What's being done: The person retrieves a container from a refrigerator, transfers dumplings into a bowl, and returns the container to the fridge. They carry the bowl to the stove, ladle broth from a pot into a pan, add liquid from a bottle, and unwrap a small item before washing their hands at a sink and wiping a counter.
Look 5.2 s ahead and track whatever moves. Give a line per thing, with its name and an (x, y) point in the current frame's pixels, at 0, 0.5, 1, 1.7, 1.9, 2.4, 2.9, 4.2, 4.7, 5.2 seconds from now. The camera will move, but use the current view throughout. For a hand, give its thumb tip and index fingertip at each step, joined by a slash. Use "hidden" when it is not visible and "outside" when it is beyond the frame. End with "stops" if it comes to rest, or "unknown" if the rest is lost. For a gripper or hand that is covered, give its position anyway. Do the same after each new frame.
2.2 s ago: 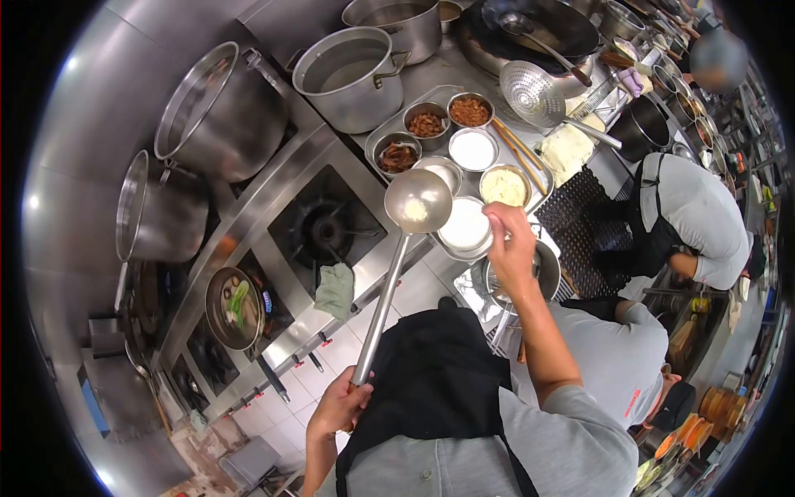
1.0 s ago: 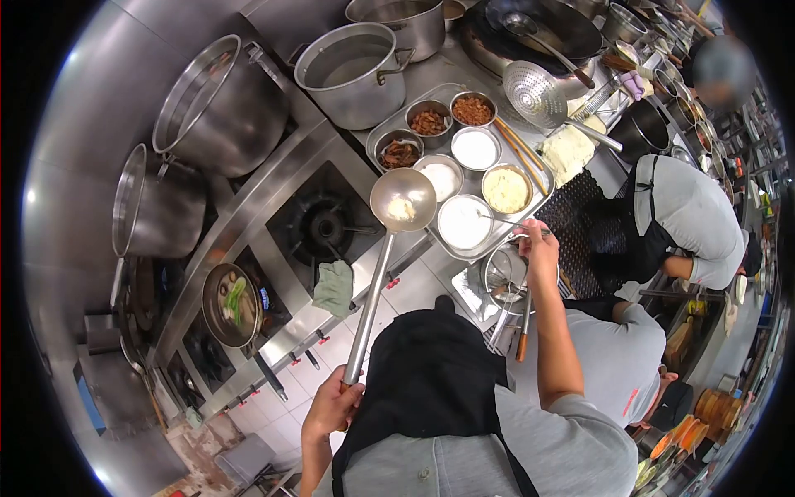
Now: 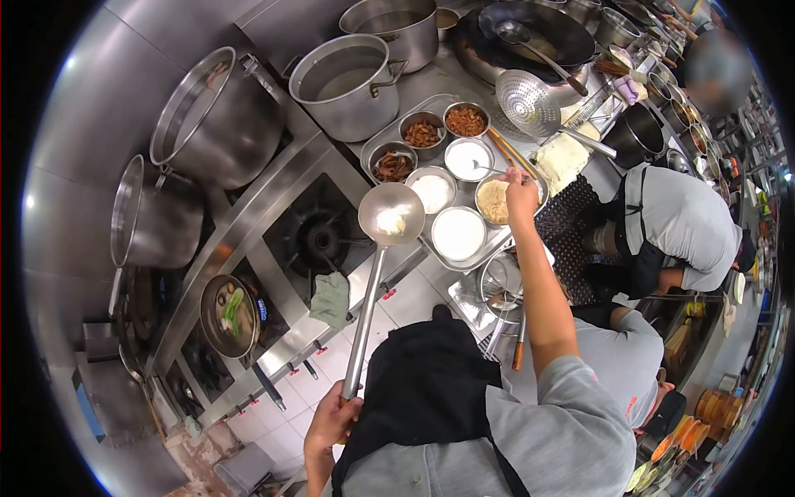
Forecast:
long steel ladle with wooden grip: (375, 270) (379, 264) (380, 263) (376, 274) (375, 276) (375, 277) (377, 280) (274, 400) (270, 407) (263, 314)
small metal seasoning spoon: (488, 169) (492, 167) (503, 177) (469, 164) (483, 162) (479, 163) (484, 159) (481, 236) hidden hidden
left hand: (361, 396)/(360, 387) (363, 393)/(362, 383) (364, 390)/(364, 381) (365, 394)/(366, 386) (367, 397)/(366, 388) (366, 400)/(365, 390) (368, 401)/(367, 392) (325, 447)/(330, 448) (318, 447)/(309, 426) outside
right hand: (515, 167)/(508, 169) (523, 172)/(514, 172) (532, 180)/(523, 180) (497, 178)/(493, 176) (507, 163)/(503, 164) (507, 162)/(503, 163) (517, 157)/(510, 159) (496, 239)/(506, 237) (306, 430)/(309, 426) (303, 340)/(306, 338)

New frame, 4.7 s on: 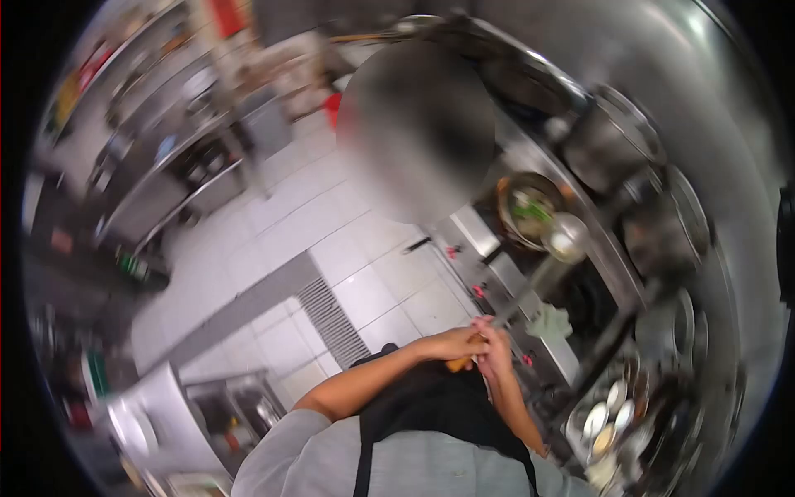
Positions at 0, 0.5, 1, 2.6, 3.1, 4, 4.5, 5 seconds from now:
long steel ladle with wooden grip: (527, 288) (550, 261) (568, 261) (539, 239) (544, 246) (553, 260) (577, 257) (582, 263)
dark sauce squeeze bottle with tan cap: hidden hidden hidden hidden hidden (347, 246) (452, 221) (481, 261)
left hand: (486, 341)/(486, 320) (293, 404)/(291, 397) (354, 412)/(353, 410) outside unknown
right hand: (486, 319)/(480, 316) (520, 294)/(520, 296) (535, 302)/(540, 303) (534, 264)/(530, 262) unknown

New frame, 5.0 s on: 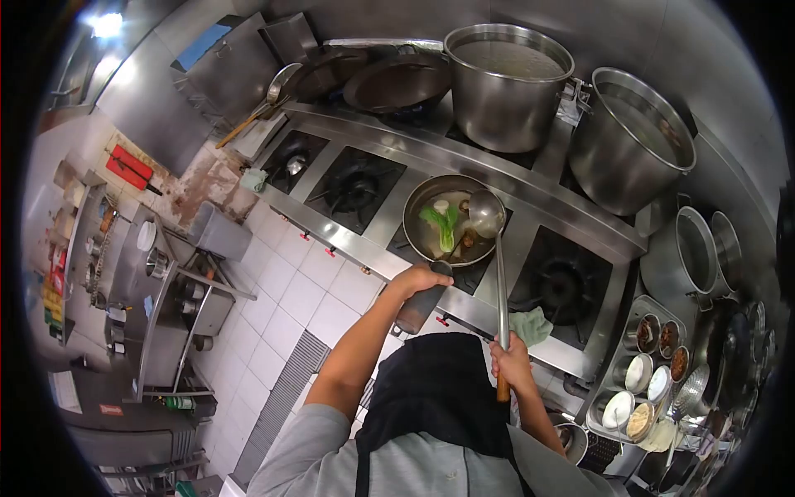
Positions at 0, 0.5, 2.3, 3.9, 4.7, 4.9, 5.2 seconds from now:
long steel ladle with wooden grip: (501, 280) (497, 267) hidden (478, 267) stops
dark sauce squeeze bottle with tan cap: (424, 297) (435, 291) hidden outside stops
small yellow foil packet: hidden hidden hidden hidden (326, 408) (317, 410) (310, 421)
left hand: (452, 279)/(441, 278) (449, 283)/(428, 255) unknown
right hand: (492, 340)/(496, 339) (490, 323)/(495, 322) unknown

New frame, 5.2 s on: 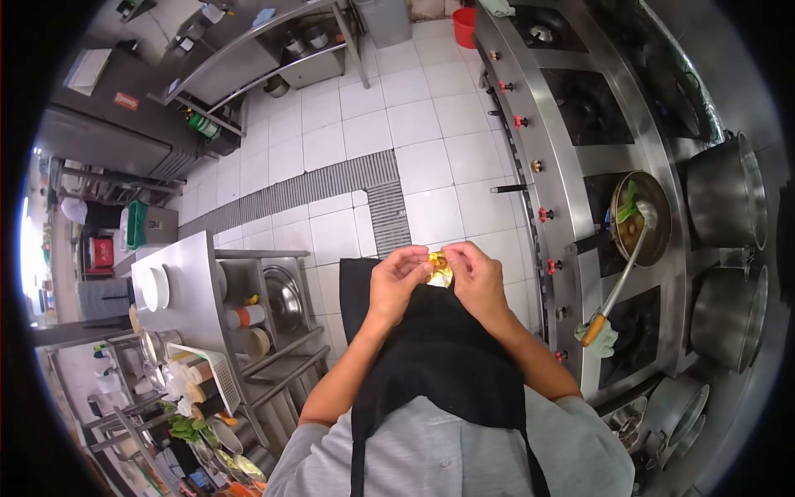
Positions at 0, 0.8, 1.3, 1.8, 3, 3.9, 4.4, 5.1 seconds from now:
long steel ladle with wooden grip: (629, 267) (629, 267) (629, 267) (630, 260) (281, 317) (258, 351) stops
small yellow foil packet: (439, 268) (427, 272) (425, 264) (349, 273) (269, 408) outside hidden hidden
left hand: (429, 265)/(424, 246) (423, 266)/(426, 254) (414, 256)/(414, 247) (356, 274)/(346, 268) (260, 401)/(256, 400) outside (148, 486)/(147, 487) (143, 484)/(140, 487)
right hand: (451, 251)/(450, 246) (435, 268)/(434, 258) (512, 252)/(509, 244) (617, 291)/(635, 289) (315, 327)/(315, 322) (261, 361)/(259, 357) (264, 363)/(262, 362) (263, 364)/(263, 364)

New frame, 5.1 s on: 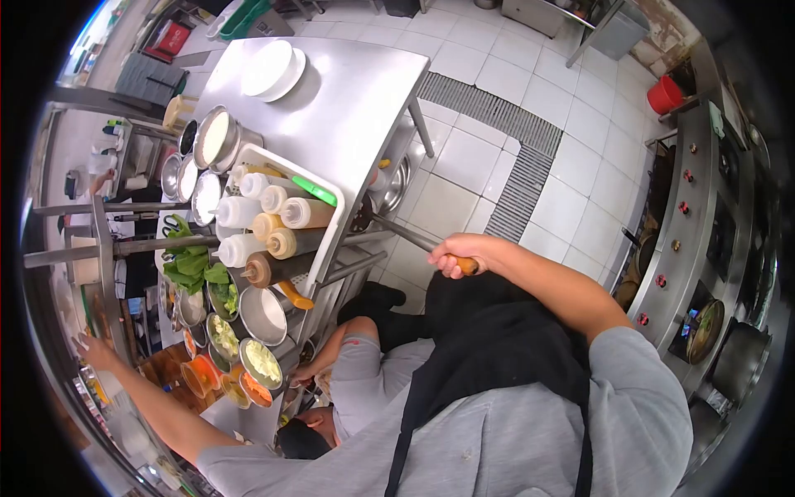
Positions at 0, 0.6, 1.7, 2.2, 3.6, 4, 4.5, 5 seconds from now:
long steel ladle with wooden grip: (400, 230) (463, 241) (691, 387) (684, 372) (693, 330) hidden hidden hidden
left hand: (80, 330)/(74, 331) (81, 350)/(78, 357) (466, 249)/(462, 239) (510, 235)/(509, 222) (546, 129)/(541, 123) (531, 90)/(521, 86) (488, 80)/(478, 83) (435, 7)/(427, 10)
right hand: (432, 255)/(436, 256) (509, 277)/(512, 277) (682, 396)/(679, 394) (668, 372)/(665, 375) (687, 295)/(680, 306) (729, 229)/(737, 235) (617, 14)/(610, 9) outside

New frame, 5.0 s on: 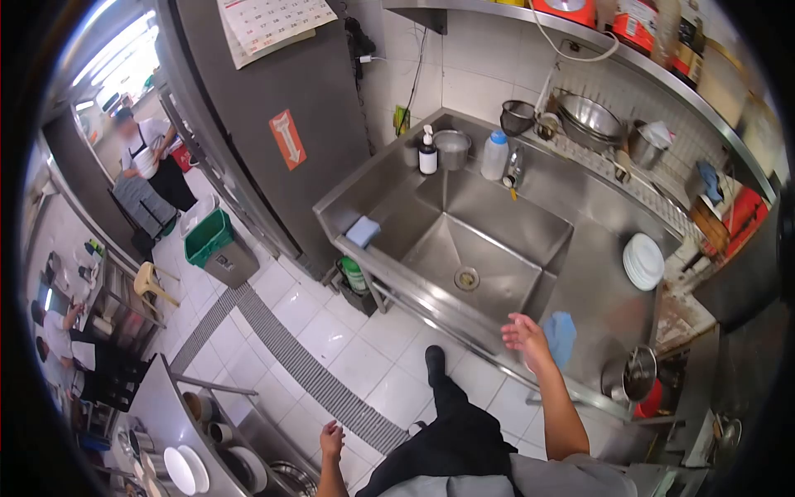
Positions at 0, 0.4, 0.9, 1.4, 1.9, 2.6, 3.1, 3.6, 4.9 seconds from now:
yellow faucet lever: (513, 193) (513, 193) (527, 201) (527, 215) (527, 215) hidden hidden hidden hidden
left hand: (340, 427)/(335, 420) (346, 308)/(342, 299) (492, 201)/(492, 194) (498, 180)/(507, 188) (427, 281)/(426, 280) (264, 345)/(267, 344) (232, 377)/(226, 376) (153, 350)/(149, 351) (145, 413)/(146, 421)
right hand: (518, 316)/(510, 313) (505, 199)/(497, 195) (515, 191)/(515, 189) (501, 180)/(498, 177) (491, 236)/(492, 236) (317, 219)/(322, 222) (279, 284)/(281, 283) (182, 267)/(181, 268) (151, 299)/(153, 299)

